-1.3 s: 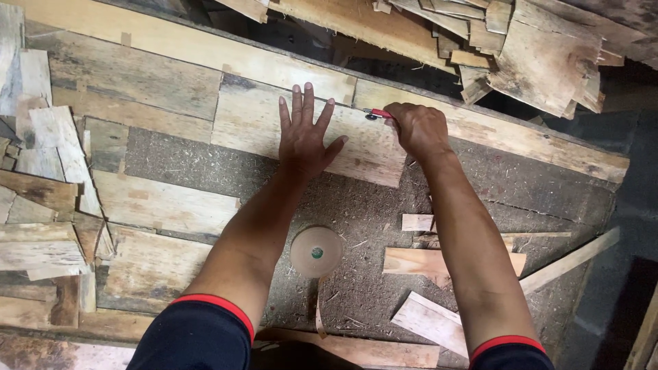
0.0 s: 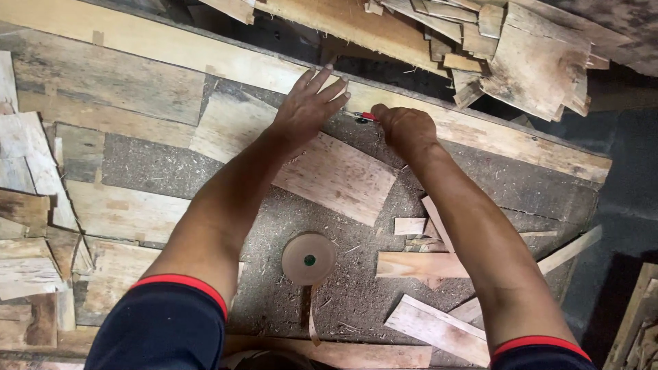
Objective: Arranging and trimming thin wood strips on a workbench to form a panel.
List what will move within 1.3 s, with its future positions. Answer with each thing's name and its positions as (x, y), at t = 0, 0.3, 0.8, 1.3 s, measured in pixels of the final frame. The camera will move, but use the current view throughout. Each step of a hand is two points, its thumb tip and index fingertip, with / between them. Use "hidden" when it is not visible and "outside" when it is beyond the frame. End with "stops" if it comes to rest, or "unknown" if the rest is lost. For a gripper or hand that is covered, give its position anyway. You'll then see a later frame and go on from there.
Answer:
red utility knife: (368, 116) (368, 120) (381, 120) (398, 124)
left hand: (311, 106)/(350, 93) (318, 113)/(346, 100) (331, 112)/(346, 100) (334, 110)/(345, 102)
right hand: (391, 122)/(378, 109) (393, 123)/(380, 111) (409, 126)/(394, 116) (427, 134)/(404, 114)

